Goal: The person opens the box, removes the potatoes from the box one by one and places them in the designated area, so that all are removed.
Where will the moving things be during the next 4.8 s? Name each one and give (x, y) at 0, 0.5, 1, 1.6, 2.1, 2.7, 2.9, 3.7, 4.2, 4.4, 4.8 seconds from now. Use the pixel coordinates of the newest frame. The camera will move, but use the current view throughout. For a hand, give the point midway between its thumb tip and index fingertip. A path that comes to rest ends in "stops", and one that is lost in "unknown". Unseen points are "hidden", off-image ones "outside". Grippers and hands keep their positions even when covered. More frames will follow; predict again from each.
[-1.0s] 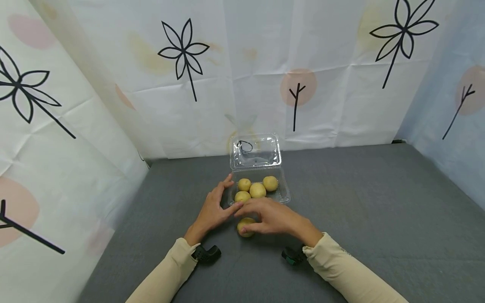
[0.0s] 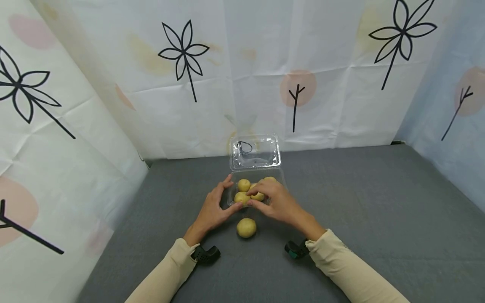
yellow potato: (270, 179) (270, 179) (270, 179) (269, 183) (270, 183) (270, 186) (271, 187) (272, 190) (272, 192) (272, 192) (273, 188)
right hand: (246, 201) (256, 191) (260, 186) (263, 184) (265, 183) (266, 184) (266, 184) (266, 188) (266, 190) (266, 190) (266, 186)

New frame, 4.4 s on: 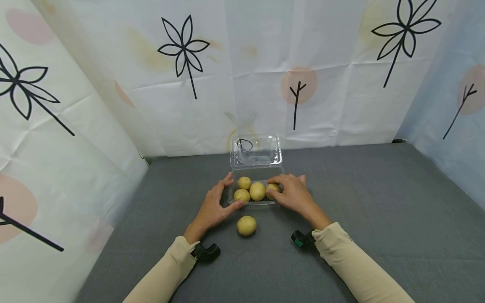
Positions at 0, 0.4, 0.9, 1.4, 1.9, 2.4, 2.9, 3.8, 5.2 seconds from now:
yellow potato: (273, 190) (274, 187) (274, 185) (274, 182) (271, 183) (263, 189) (261, 193) (256, 204) (249, 223)
right hand: (266, 188) (267, 184) (268, 182) (267, 180) (263, 181) (257, 187) (254, 191) (249, 202) (241, 224)

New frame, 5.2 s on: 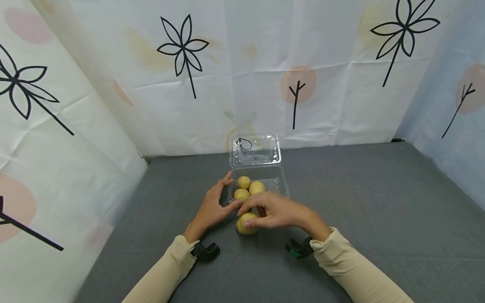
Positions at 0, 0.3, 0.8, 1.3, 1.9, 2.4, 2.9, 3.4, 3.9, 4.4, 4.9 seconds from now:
yellow potato: (249, 222) (247, 229) (245, 235) (244, 242) stops
right hand: (240, 223) (239, 231) (236, 238) (235, 247) (236, 250) (238, 253) (239, 253) (238, 253) (237, 250) (234, 241) (240, 203)

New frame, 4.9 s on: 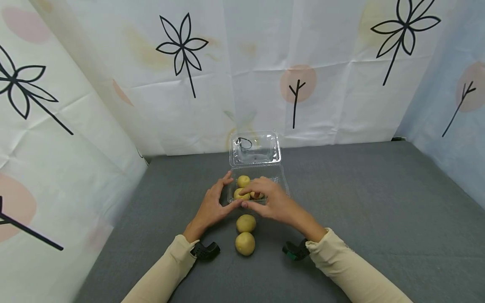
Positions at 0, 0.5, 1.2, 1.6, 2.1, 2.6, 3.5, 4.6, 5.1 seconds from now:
right hand: (240, 202) (256, 182) (263, 180) (262, 184) (256, 187) (255, 187) (252, 188) stops

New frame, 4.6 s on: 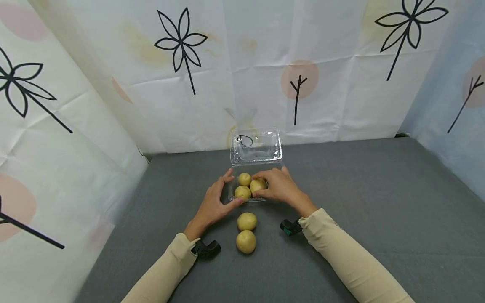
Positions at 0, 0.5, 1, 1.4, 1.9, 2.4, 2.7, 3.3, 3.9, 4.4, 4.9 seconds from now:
large yellow potato: (258, 186) (257, 184) (261, 180) (263, 182) (263, 184) (261, 189) (259, 194) (258, 199) (258, 204) (260, 213) (264, 218)
right hand: (251, 187) (251, 185) (256, 181) (259, 182) (259, 185) (257, 191) (255, 195) (254, 200) (253, 205) (255, 214) (258, 220)

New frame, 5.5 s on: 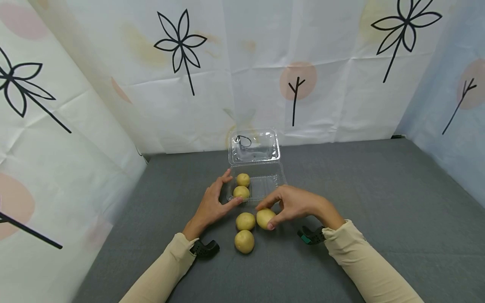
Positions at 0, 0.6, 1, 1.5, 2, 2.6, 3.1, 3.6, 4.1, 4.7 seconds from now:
right hand: (260, 220) (262, 223) (262, 223) (263, 222) (263, 222) (262, 222) (262, 220) (261, 220) (258, 211) (257, 198)

